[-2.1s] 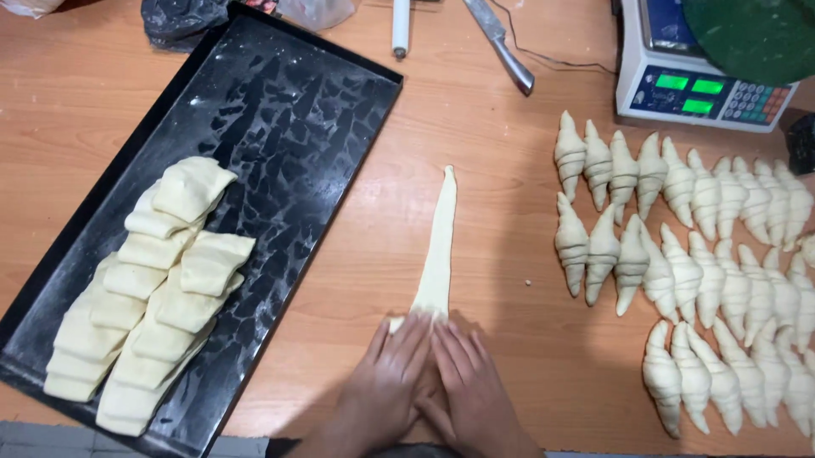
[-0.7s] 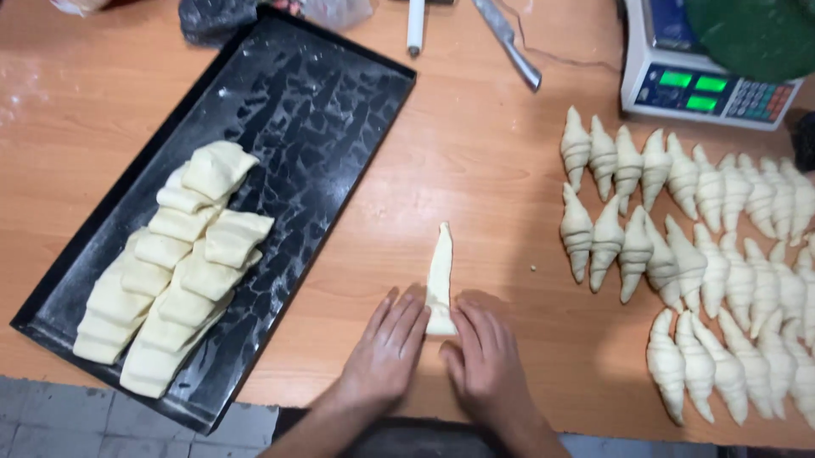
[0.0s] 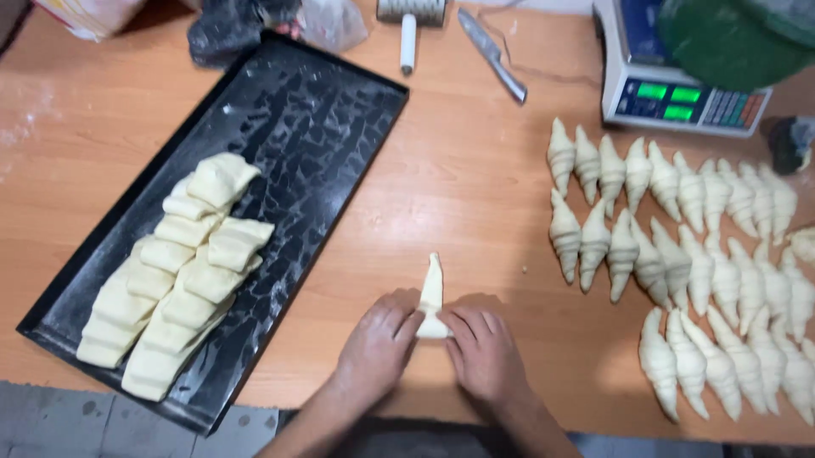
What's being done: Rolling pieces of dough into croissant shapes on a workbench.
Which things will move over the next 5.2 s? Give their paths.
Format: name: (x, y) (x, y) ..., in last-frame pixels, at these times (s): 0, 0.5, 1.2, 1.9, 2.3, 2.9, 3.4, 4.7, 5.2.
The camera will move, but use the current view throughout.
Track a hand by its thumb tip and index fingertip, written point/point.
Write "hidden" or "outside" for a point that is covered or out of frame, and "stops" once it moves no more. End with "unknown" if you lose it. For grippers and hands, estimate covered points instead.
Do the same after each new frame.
croissant dough piece: (432, 321) (435, 281) (435, 297) (431, 286) (451, 243) (623, 318) hidden (629, 364) (629, 364)
croissant dough piece: (222, 179) (222, 179) (222, 179) (222, 179) (222, 179) (222, 179) (212, 163) (396, 254) (438, 290)
left hand: (420, 348)/(424, 321) (429, 304)/(422, 248) (427, 320)/(419, 269) (474, 279)/(437, 232) (453, 263)/(440, 232) (394, 213)/(389, 210) (403, 211)/(399, 215) (343, 234)/(408, 226) (385, 279)/(418, 271)
right hand: (447, 343)/(443, 312) (431, 307)/(446, 262) (436, 319)/(446, 281) (489, 269)/(501, 267) (495, 358)/(492, 344) (596, 337)/(639, 297) (218, 204)/(195, 181) (409, 238)/(406, 210) (555, 281)/(535, 275)

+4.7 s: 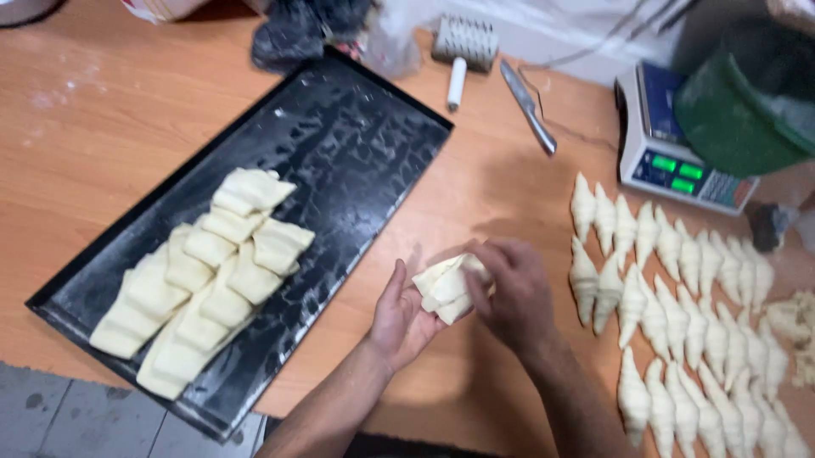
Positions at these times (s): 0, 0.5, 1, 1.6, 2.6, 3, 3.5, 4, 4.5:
croissant dough piece: (448, 285) (469, 323) (475, 352) (434, 333) (614, 247) (479, 315) (479, 323) (478, 308) (473, 357)
left hand: (395, 258)/(455, 260) (422, 306)/(452, 303) (505, 310)/(457, 306) (442, 273)/(445, 250) (624, 225)/(666, 206) (441, 365)/(469, 351) (465, 340)/(468, 285) (460, 396)/(462, 343) (462, 379)/(467, 351)
right hand: (468, 272)/(473, 247) (577, 330)/(559, 321) (484, 370)/(463, 366) (542, 380)/(525, 351) (666, 227)/(676, 202) (501, 385)/(484, 359) (475, 344)/(494, 308) (458, 387)/(485, 336) (480, 376)/(487, 350)

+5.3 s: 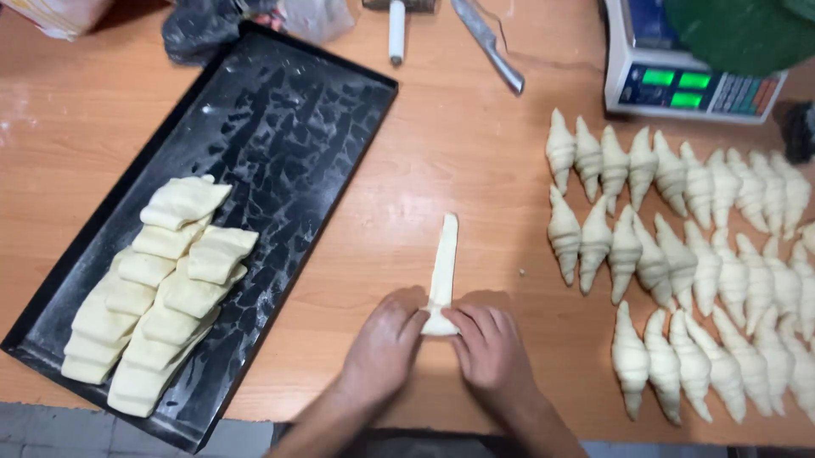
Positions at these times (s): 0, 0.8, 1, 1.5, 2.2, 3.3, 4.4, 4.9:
croissant dough piece: (439, 316) (440, 323) (439, 298) (444, 330) (443, 336) (542, 321) (588, 360) (588, 360)
croissant dough piece: (220, 253) (220, 253) (220, 253) (220, 253) (220, 253) (220, 253) (224, 229) (304, 243)
left hand: (424, 351)/(427, 326) (425, 361)/(428, 326) (438, 342)/(430, 293) (427, 351)/(434, 321) (432, 361)/(432, 326) (515, 321)/(482, 274) (367, 315)/(365, 309) (261, 265)/(332, 240)
right hand: (449, 343)/(449, 313) (451, 352)/(458, 315) (432, 341)/(452, 290) (455, 348)/(455, 313) (457, 333)/(458, 319) (532, 329)/(533, 308) (235, 235)/(249, 193) (341, 216)/(333, 186)

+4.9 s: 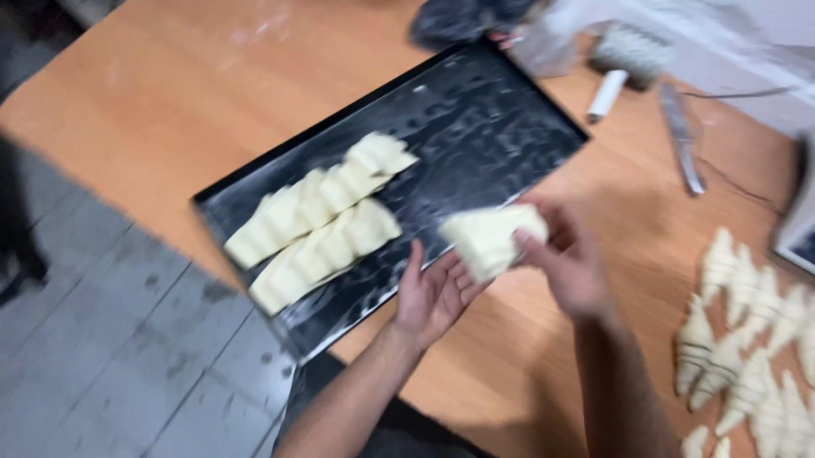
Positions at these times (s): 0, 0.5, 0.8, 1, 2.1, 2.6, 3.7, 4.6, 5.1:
croissant dough piece: (492, 239) (518, 326) (535, 333) (533, 327) (512, 323) (522, 352) (531, 347) outside (800, 310)
left hand: (414, 239)/(481, 244) (493, 309)/(510, 314) (512, 312)/(528, 314) (489, 292)/(514, 293) (499, 231)/(462, 249) (489, 290)/(469, 258) (464, 292)/(491, 261) outside outside
right hand: (528, 230)/(527, 201) (533, 353)/(540, 343) (566, 364)/(572, 351) (660, 355)/(657, 342) (578, 400)/(564, 401) (635, 426)/(631, 434) (646, 438)/(655, 421) outside outside

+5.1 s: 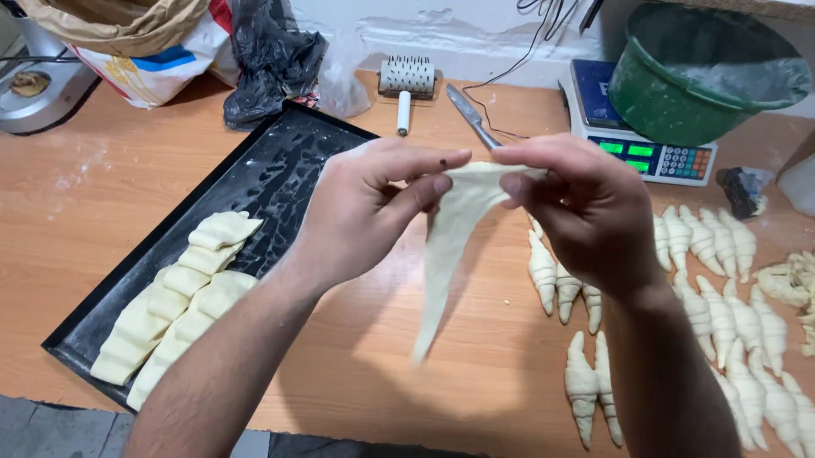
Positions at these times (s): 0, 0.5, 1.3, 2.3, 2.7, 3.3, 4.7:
croissant dough piece: (458, 210) (439, 293) (438, 323) (439, 310) (439, 353) (437, 319) (434, 333)
left hand: (445, 184)/(464, 158) (404, 348)/(420, 314) (416, 365)/(422, 327) (436, 330)/(425, 275) (428, 364)/(429, 335) (427, 329)/(427, 301) (426, 339)/(429, 307)
right hand: (507, 194)/(502, 164) (460, 348)/(451, 325) (441, 377)/(447, 345) (428, 317)/(451, 271) (448, 357)/(451, 330) (442, 334)/(452, 299) (440, 343)/(453, 306)

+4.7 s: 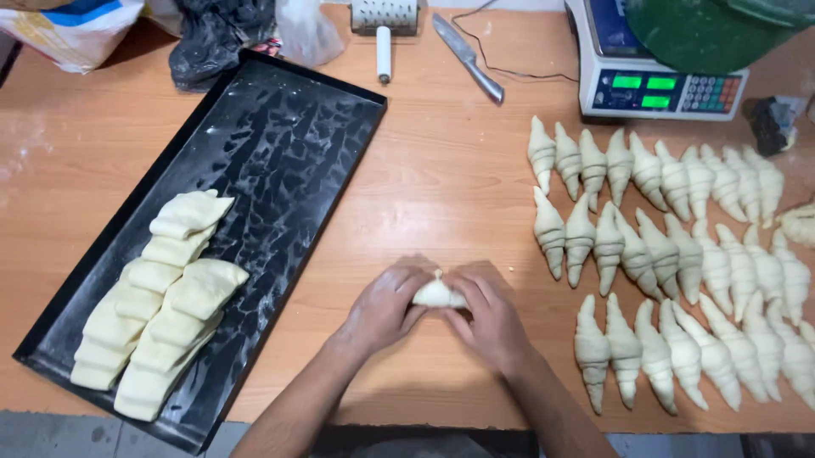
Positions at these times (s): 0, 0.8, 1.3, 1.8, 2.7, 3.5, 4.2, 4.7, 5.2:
croissant dough piece: (437, 294) (464, 269) (501, 286) (538, 169) (551, 140) stops
croissant dough piece: (206, 288) (206, 288) (206, 288) (206, 288) (206, 288) (243, 237) (413, 295) (438, 295) (442, 300)
left hand: (427, 308)/(430, 273) (494, 240)/(461, 208) (486, 259)/(466, 237) (415, 238)/(413, 234) (423, 247)/(421, 238) (405, 287)/(402, 272) (389, 291)/(418, 291) (399, 277)/(422, 283) (430, 276)/(434, 278)
right hand: (444, 312)/(457, 272) (497, 327)/(511, 332) (488, 260)/(491, 242) (507, 175)/(515, 142) (316, 293)/(297, 269) (244, 242)/(256, 226) (403, 333)/(404, 300) (536, 293)/(527, 283) (474, 325)/(497, 288)

